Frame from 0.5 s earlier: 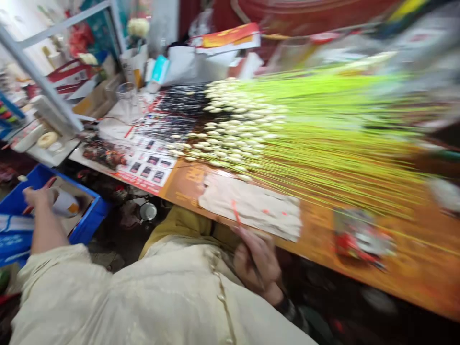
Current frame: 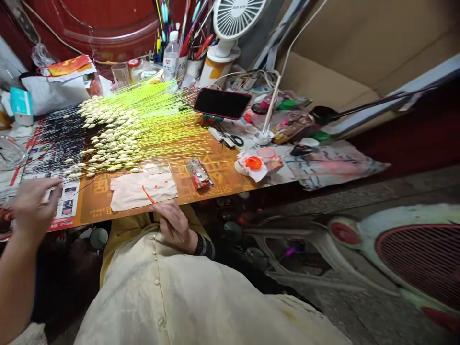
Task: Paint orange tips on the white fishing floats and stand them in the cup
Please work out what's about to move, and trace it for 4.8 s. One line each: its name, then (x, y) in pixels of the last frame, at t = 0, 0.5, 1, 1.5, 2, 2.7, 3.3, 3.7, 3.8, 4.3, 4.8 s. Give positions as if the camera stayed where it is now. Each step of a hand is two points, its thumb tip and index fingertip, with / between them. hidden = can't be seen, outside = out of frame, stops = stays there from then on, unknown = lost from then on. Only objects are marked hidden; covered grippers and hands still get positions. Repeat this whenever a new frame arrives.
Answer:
thin orange-tipped paintbrush: (156, 208) (173, 200) (163, 210) (159, 193) (179, 189) (177, 190) (178, 191) (177, 191) (177, 192) (176, 191) (177, 174)
white fishing float with yellow stem: hidden (133, 162) (130, 151) (104, 204) (125, 198) (125, 200) (124, 200) (123, 200) (123, 200) (122, 199) (118, 187)
left hand: (82, 185)/(82, 181) (129, 163)/(125, 167) (120, 162)/(124, 156) (94, 212)/(100, 203) (68, 216)/(79, 204) (67, 215)/(78, 207) (68, 215)/(79, 207) (69, 216)/(78, 207) (69, 216)/(78, 207) (62, 216)/(74, 206) (127, 200)/(131, 186)
right hand: (163, 219)/(154, 208) (176, 213)/(172, 200) (170, 223)/(163, 213) (160, 207)/(156, 194) (176, 199)/(176, 184) (174, 199)/(175, 184) (174, 199)/(174, 184) (174, 199)/(174, 184) (173, 199)/(174, 184) (172, 199)/(172, 184) (174, 191)/(176, 174)

